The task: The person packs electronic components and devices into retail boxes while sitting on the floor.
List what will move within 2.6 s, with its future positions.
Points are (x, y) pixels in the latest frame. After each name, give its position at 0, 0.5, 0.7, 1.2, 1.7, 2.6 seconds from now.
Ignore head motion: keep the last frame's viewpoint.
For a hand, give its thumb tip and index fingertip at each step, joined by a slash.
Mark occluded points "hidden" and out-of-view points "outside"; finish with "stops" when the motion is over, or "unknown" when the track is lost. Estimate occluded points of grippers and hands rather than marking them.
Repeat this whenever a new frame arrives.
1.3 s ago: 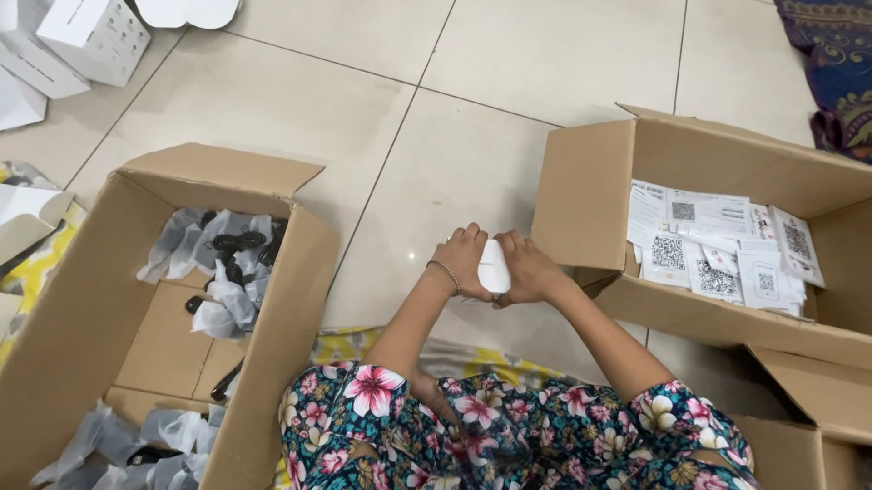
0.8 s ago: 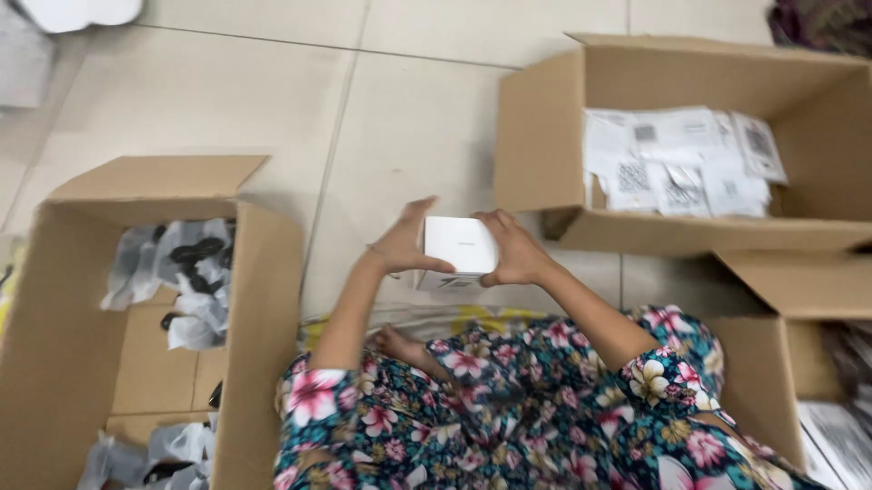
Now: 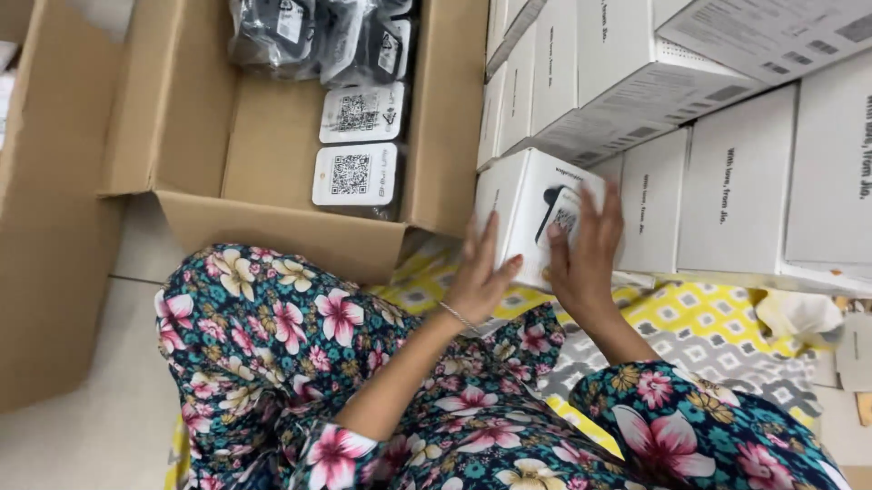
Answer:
white retail box: (537, 218) (500, 218) hidden hidden hidden hidden
white retail box: hidden hidden outside outside outside (106, 417)
left hand: (520, 262)/(486, 209) (466, 219)/(421, 171) (155, 328)/(55, 363) outside outside (150, 456)/(21, 431)
right hand: (552, 226)/(575, 191) (367, 233)/(355, 207) (27, 397)/outside outside outside (117, 369)/(122, 347)

